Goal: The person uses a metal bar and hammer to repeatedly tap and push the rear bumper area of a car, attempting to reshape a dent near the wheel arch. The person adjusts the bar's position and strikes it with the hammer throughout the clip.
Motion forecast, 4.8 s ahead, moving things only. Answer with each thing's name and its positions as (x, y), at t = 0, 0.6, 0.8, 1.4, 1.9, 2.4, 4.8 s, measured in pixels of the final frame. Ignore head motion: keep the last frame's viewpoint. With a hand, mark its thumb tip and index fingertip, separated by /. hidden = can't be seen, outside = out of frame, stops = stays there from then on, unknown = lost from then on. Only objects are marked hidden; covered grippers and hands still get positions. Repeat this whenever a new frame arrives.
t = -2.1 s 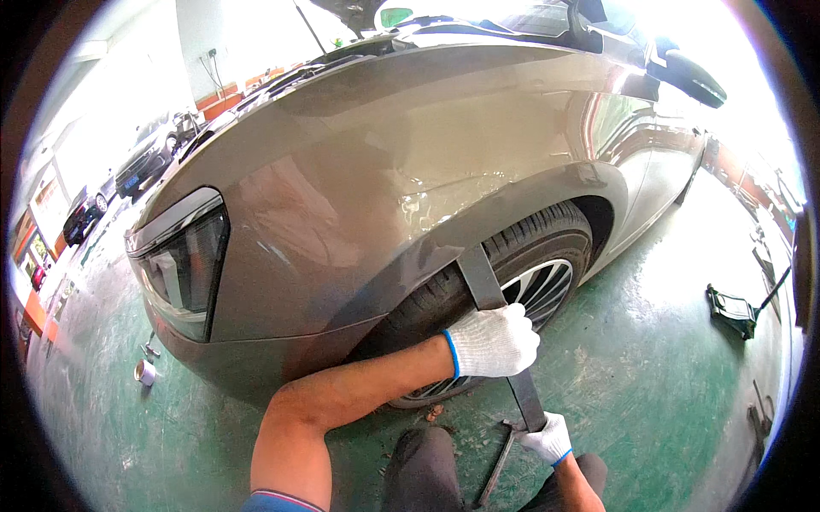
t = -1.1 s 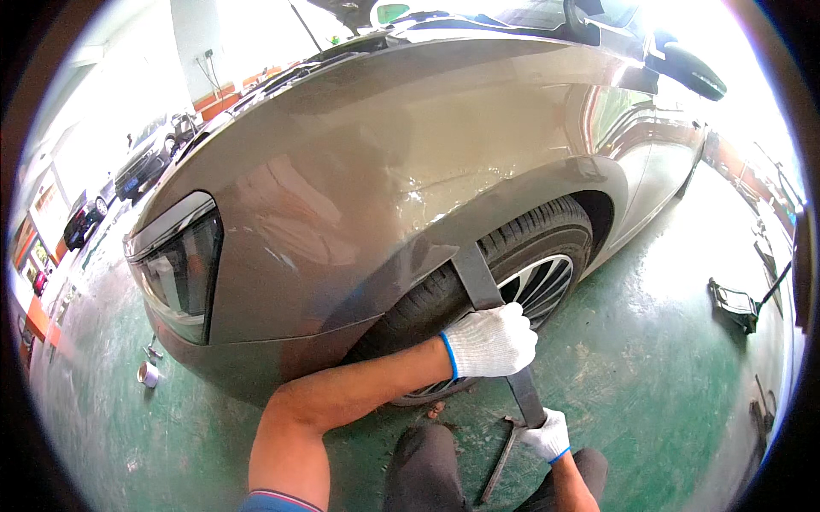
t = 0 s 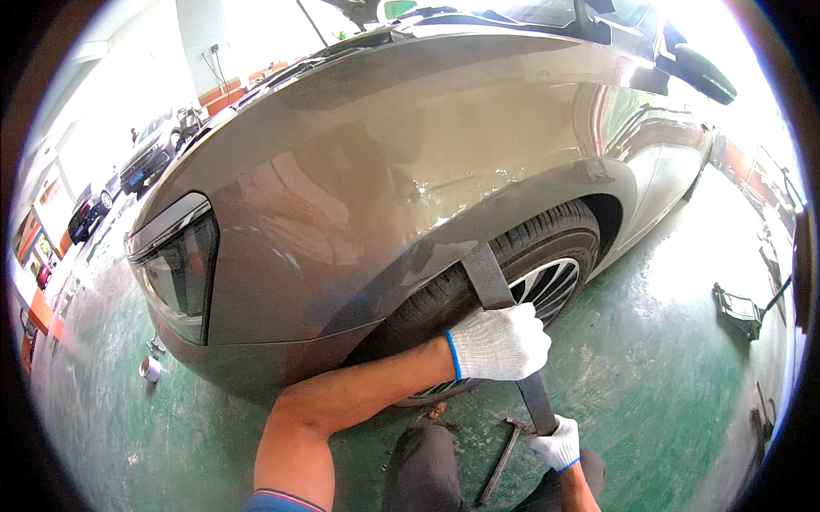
left hand: (528, 358)/(521, 357) (526, 349)/(522, 347) (523, 344)/(519, 340) (532, 345)/(528, 339) (529, 341)/(524, 335) (527, 357)/(521, 353) (525, 330)/(518, 329)
right hand: (526, 435)/(532, 430) (523, 420)/(530, 415) (523, 413)/(529, 409) (538, 410)/(542, 405) (536, 398)/(541, 392) (528, 433)/(532, 426) (532, 401)/(539, 399)

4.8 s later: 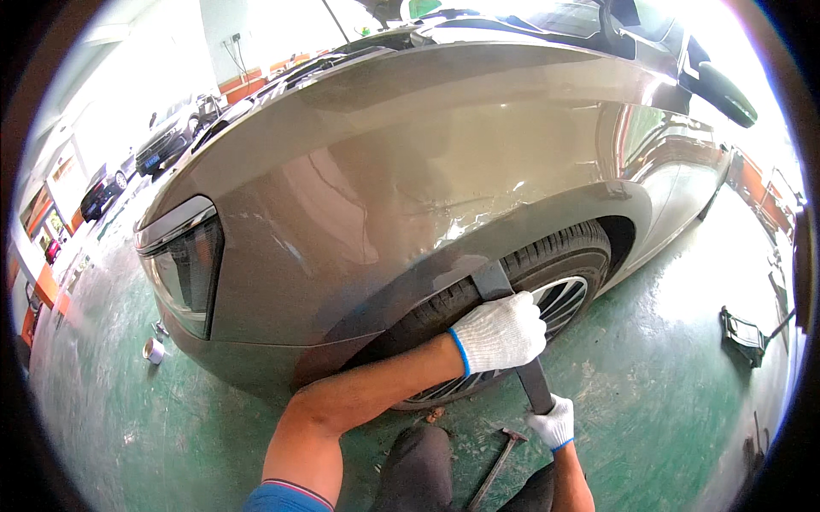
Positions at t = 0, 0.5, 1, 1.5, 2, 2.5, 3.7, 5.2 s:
hammer: (495, 468) (495, 468) (495, 468) (495, 468) (495, 468) (495, 468) (495, 468) (574, 444)
left hand: (525, 347)/(519, 345) (524, 342)/(518, 342) (523, 344)/(518, 342) (526, 343)/(520, 343) (524, 355)/(519, 352) (518, 348)/(512, 348) (512, 349)/(507, 348) (522, 381)/(519, 377)
right hand: (527, 415)/(535, 414) (527, 408)/(533, 405) (525, 410)/(531, 407) (529, 412)/(535, 410) (517, 427)/(530, 421) (516, 421)/(524, 415) (506, 422)/(514, 417) (589, 415)/(585, 421)

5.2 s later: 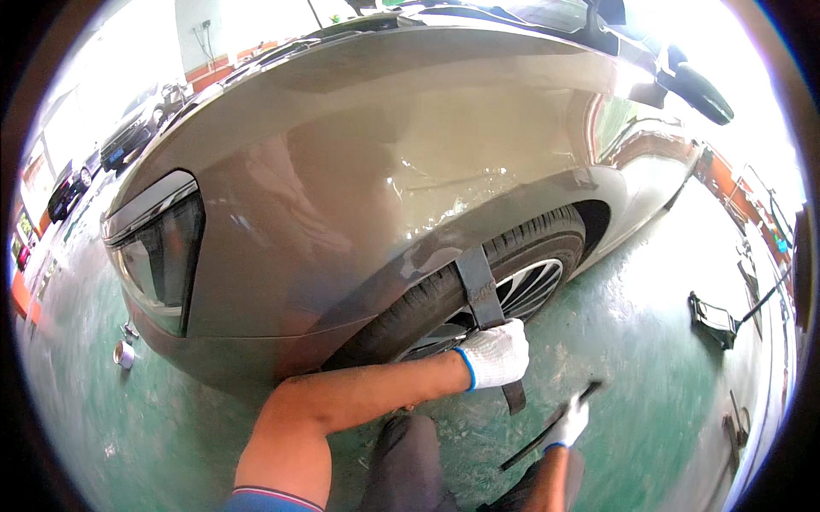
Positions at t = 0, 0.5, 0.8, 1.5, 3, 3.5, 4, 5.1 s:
flat metal pry bar: (491, 323) (494, 324) (493, 324) (493, 323) (470, 319) (462, 306) (461, 303) (488, 318)
hammer: (556, 424) (546, 256) (528, 244) (556, 260) (538, 425) (539, 454) stops
left hand: (505, 364)/(500, 360) (518, 361)/(518, 354) (521, 362)/(521, 356) (518, 362)/(518, 355) (503, 366)/(501, 363) (506, 358)/(503, 356) (515, 353)/(525, 333) (491, 278)/(447, 253)
right hand: (569, 396)/(565, 401) (521, 295)/(542, 264) (519, 291)/(528, 249) (511, 291)/(527, 251) (531, 427)/(537, 425) (488, 388)/(491, 367) (483, 383)/(489, 364) (490, 407)/(499, 400)

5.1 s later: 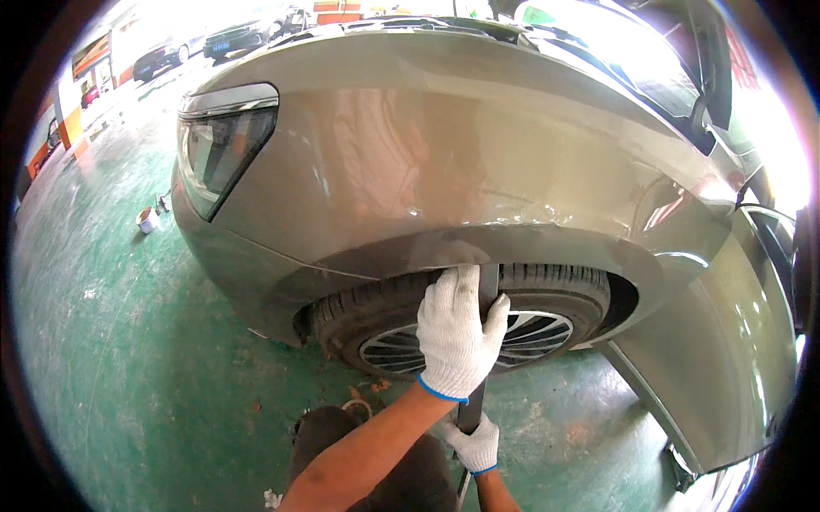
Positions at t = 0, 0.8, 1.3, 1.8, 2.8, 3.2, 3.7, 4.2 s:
left hand: (501, 303)/(472, 259) (499, 297)/(474, 260) (497, 297)/(475, 255) (499, 293)/(475, 255) (496, 293)/(472, 255) (496, 297)/(471, 259) (495, 298)/(472, 262) (487, 316)/(469, 273)
right hand: (444, 423)/(456, 421) (437, 402)/(449, 399) (433, 419)/(443, 415) (433, 415)/(444, 411) (432, 416)/(444, 410) (434, 421)/(445, 415) (434, 418)/(444, 414) (433, 412)/(444, 406)

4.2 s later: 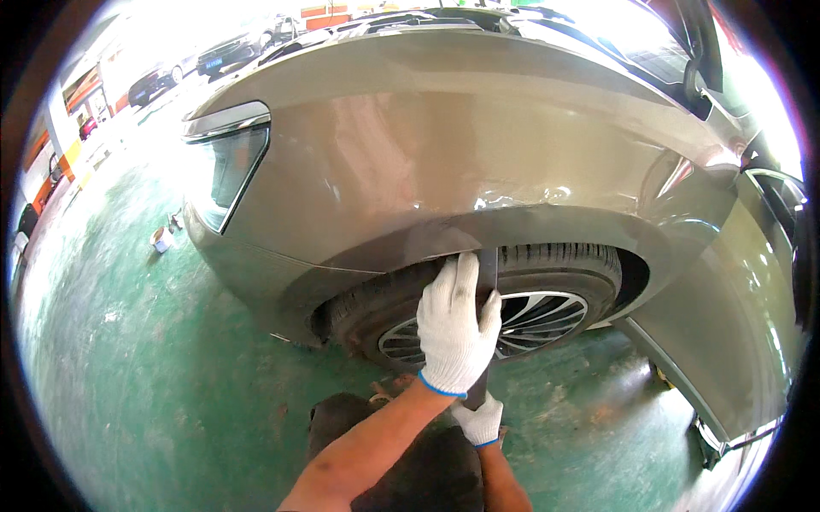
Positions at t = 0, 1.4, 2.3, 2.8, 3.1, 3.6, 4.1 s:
hammer: hidden (521, 446) (590, 247) (581, 247) (590, 243) (589, 250) (577, 264)
left hand: (495, 301)/(472, 261) (490, 358)/(475, 355) stops
right hand: (453, 401)/(464, 394) (516, 437)/(517, 439) (569, 288)/(571, 252) (557, 290)/(567, 254) (555, 290)/(569, 248) (552, 285)/(565, 256) (548, 299)/(561, 263)

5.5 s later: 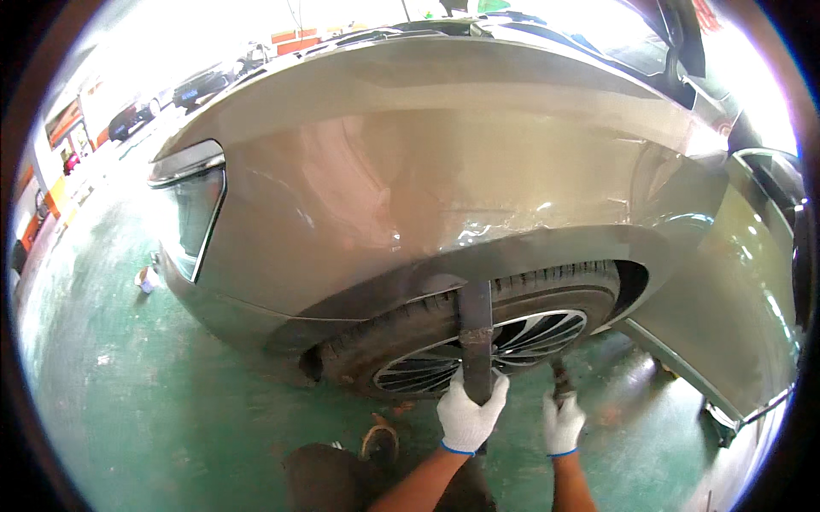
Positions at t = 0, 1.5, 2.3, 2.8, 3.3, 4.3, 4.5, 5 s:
flat metal pry bar: (477, 353) (457, 348) (466, 351) (471, 358) (481, 357) stops
hammer: (561, 394) hidden (490, 482) (492, 468) (559, 425) (593, 270) (575, 270) (572, 292)
left hand: (506, 381)/(480, 381) (493, 339)/(489, 347) (492, 353)/(477, 356) (492, 359)/(478, 358) (501, 359)/(486, 357) stops
right hand: (546, 401)/(553, 403) (454, 441)/(457, 437) (458, 448)/(459, 442) (481, 472)/(496, 474) (554, 417)/(553, 417) (554, 307)/(570, 271) (551, 315)/(562, 276) (540, 325)/(553, 284)

